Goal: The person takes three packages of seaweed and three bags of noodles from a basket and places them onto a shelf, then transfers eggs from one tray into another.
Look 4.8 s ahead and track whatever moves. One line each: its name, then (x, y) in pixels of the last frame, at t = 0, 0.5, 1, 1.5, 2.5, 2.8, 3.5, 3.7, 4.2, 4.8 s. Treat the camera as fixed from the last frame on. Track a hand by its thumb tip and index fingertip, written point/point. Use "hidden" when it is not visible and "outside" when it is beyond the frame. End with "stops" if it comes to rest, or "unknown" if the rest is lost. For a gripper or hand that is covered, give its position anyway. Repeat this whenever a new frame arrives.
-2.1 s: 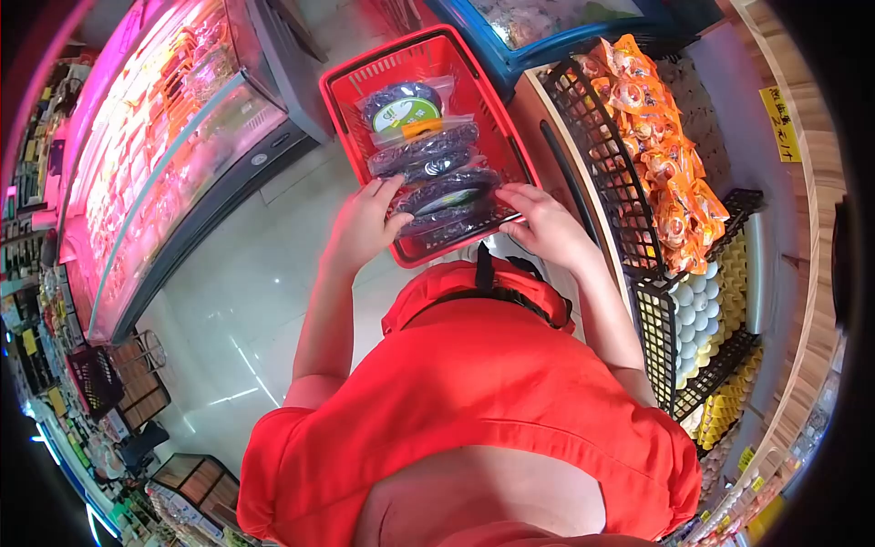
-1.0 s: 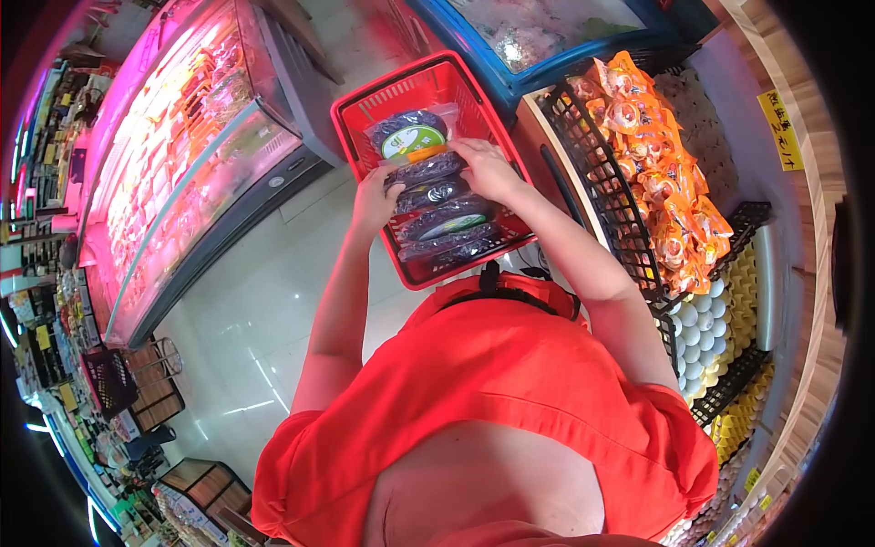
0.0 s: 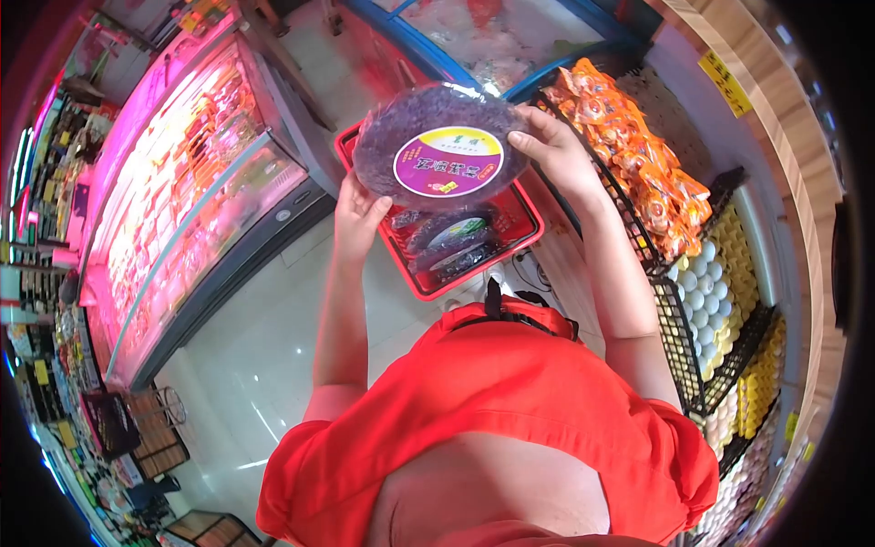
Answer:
round seaweed pack with purple and yellow label: (442, 148) (553, 225) (732, 392) (782, 427) hidden hidden hidden hidden hidden hidden
left hand: (390, 195)/(364, 161) (476, 247)/(476, 213) (680, 379)/(692, 344) (759, 417)/(768, 395) (832, 261)/(832, 246) (826, 247)/(825, 231) (815, 328)/(827, 315) (743, 384)/(756, 376) (637, 391)/(653, 377) (390, 233)/(380, 217)
right hand: (509, 135)/(503, 114) (637, 219)/(624, 190) (728, 435)/(763, 390) (749, 462)/(770, 445) unknown

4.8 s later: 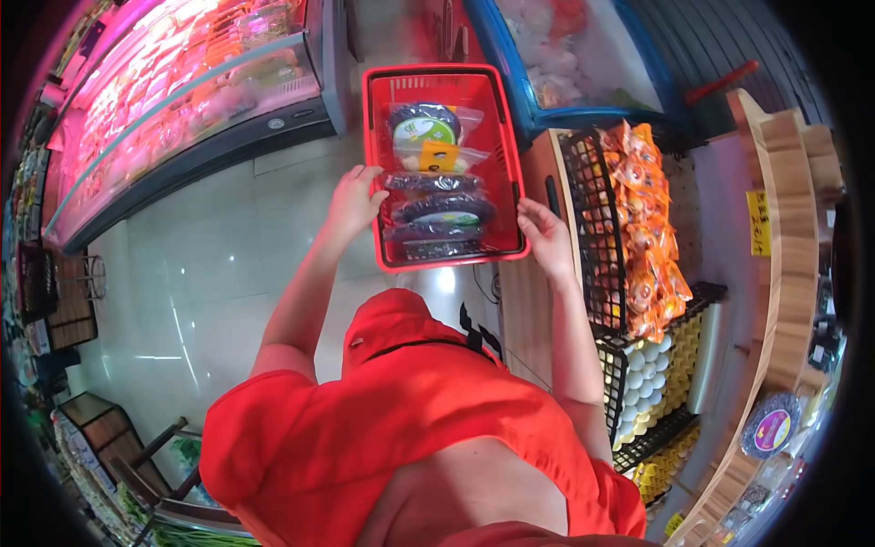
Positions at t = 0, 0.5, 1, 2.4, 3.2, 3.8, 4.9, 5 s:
round seaweed pack with purple and yellow label: (433, 182) (435, 181) (441, 142) (702, 427) (770, 434) stops
left hand: (385, 191)/(381, 171) (403, 185)/(405, 166) (413, 115)/(410, 100) (692, 411)/(705, 391) (773, 408)/(781, 397) (768, 402)/(782, 379) (647, 409)/(675, 397) (634, 390)/(664, 373)
right hand: (521, 218)/(521, 201) (478, 192)/(477, 163) (493, 148)/(495, 137) (688, 472)/(694, 457) (747, 460)/(752, 465) (746, 472)/(747, 482) unknown

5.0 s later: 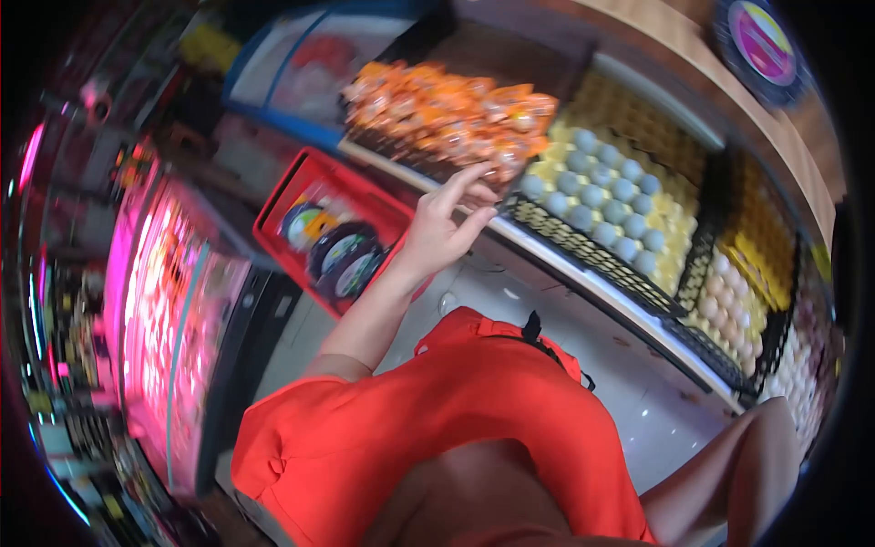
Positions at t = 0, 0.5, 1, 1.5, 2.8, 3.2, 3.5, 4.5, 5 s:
round seaweed pack with green and white label: (340, 254) (340, 254) (339, 254) (310, 209) (814, 208) hidden hidden hidden hidden
left hand: (488, 211)/(486, 165) (289, 266)/(274, 249) (323, 282)/(318, 274) (282, 223)/(281, 213) (762, 197)/(771, 144) unknown

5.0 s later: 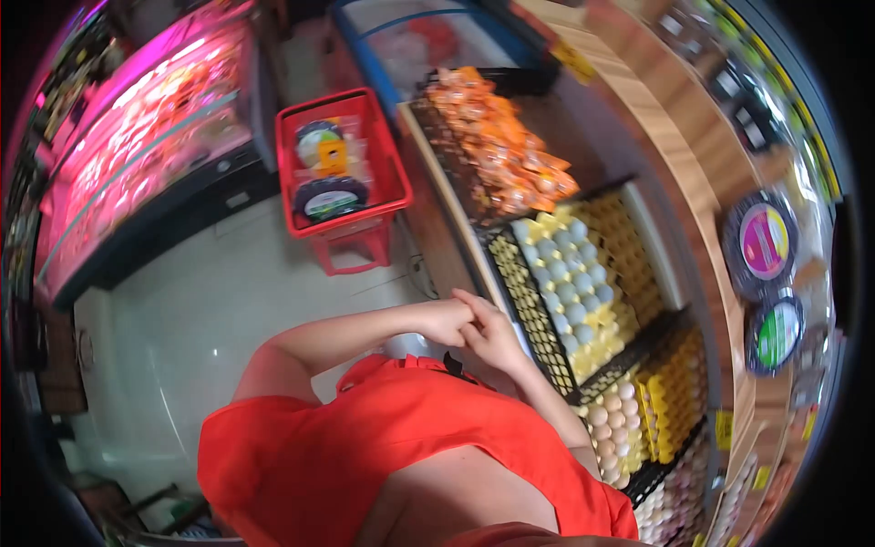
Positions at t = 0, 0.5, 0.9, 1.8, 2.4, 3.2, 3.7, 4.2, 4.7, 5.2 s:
round seaweed pack with green and white label: (330, 200) (330, 200) (337, 198) (337, 153) (460, 211) (780, 352) (773, 337) stops
left hand: (460, 341)/(471, 336) (295, 229)/(282, 209) (307, 214)/(296, 192) (302, 161)/(300, 143) (402, 212)/(411, 160) (766, 346)/(797, 310) (751, 342)/(784, 317) (748, 350)/(777, 324) (612, 425)/(617, 417) (418, 350)/(416, 345)
right hand: (465, 327)/(458, 292) (375, 210)/(378, 190) (369, 203)/(368, 181) (386, 133)/(380, 135) (528, 245)/(535, 224) (773, 396)/(782, 392) (763, 378)/(779, 379) (759, 385)/(774, 379) (621, 395)/(624, 374) (408, 309)/(397, 304)

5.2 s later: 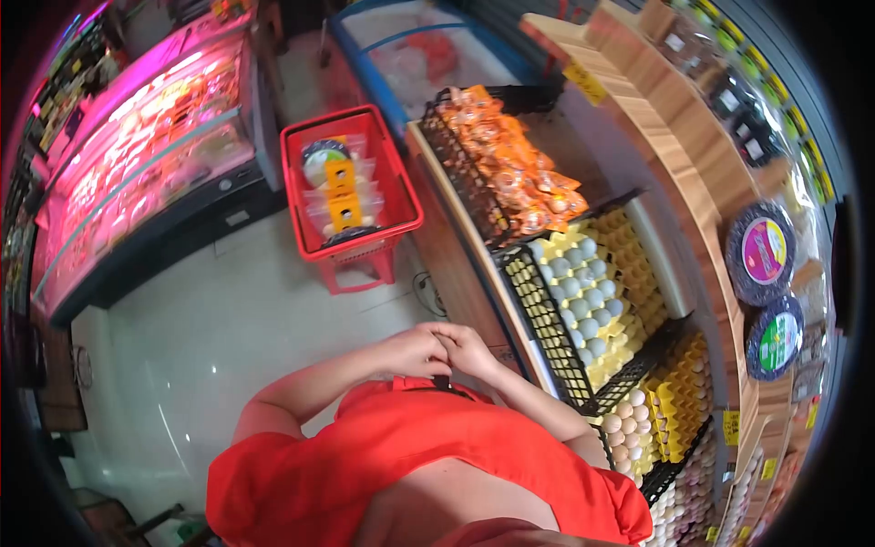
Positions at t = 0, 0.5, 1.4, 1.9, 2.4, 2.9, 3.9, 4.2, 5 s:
round seaweed pack with green and white label: (350, 237) (350, 237) (352, 233) (354, 227) (329, 190) (341, 140) (526, 250) (586, 343) (639, 385)
left hand: (446, 375)/(443, 370) (335, 283)/(333, 264) (337, 245)/(337, 237) (338, 233)/(337, 231) (315, 176)/(319, 172) (314, 171)/(317, 162) (466, 224)/(473, 213) (536, 307)/(542, 295) (590, 355)/(594, 350)
right hand: (435, 335)/(423, 330) (384, 249)/(377, 237) (373, 236)/(367, 228) (374, 233)/(368, 226) (360, 190)/(356, 180) (384, 136)/(381, 134) (566, 297)/(580, 279) (609, 400)/(625, 379) (653, 446)/(669, 430)

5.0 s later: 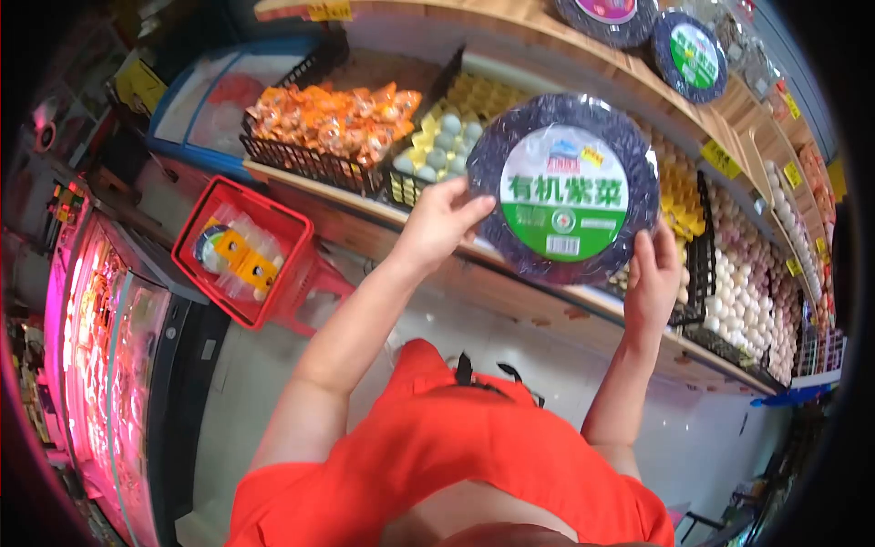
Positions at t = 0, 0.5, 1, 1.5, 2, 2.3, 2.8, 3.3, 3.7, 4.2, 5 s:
round seaweed pack with green and white label: (562, 189) (574, 101) (705, 69) (693, 61) stops
small seaweed pack with lime green label: (213, 246) (213, 246) (213, 246) (213, 246) (213, 246) (213, 246) (213, 246) (213, 246) (213, 246) (220, 250) (202, 205)
left hand: (491, 203)/(494, 197) (502, 115)/(505, 85) (657, 68)/(662, 37) (668, 73)/(662, 49) (673, 83)/(671, 56) (614, 194)/(627, 169) (354, 320)/(354, 315) (222, 303)/(211, 291) (204, 265)/(194, 271) (218, 260)/(205, 264) (192, 240)/(186, 234)
right hand: (643, 233)/(646, 205) (648, 161)/(674, 138) (732, 127)/(741, 115) (713, 103)/(720, 88) (719, 120)/(732, 102) (625, 177)/(623, 135) (338, 309)/(306, 288) (234, 245)/(226, 236) (224, 219)/(222, 213) (227, 238)/(222, 228) (223, 191)/(223, 187)

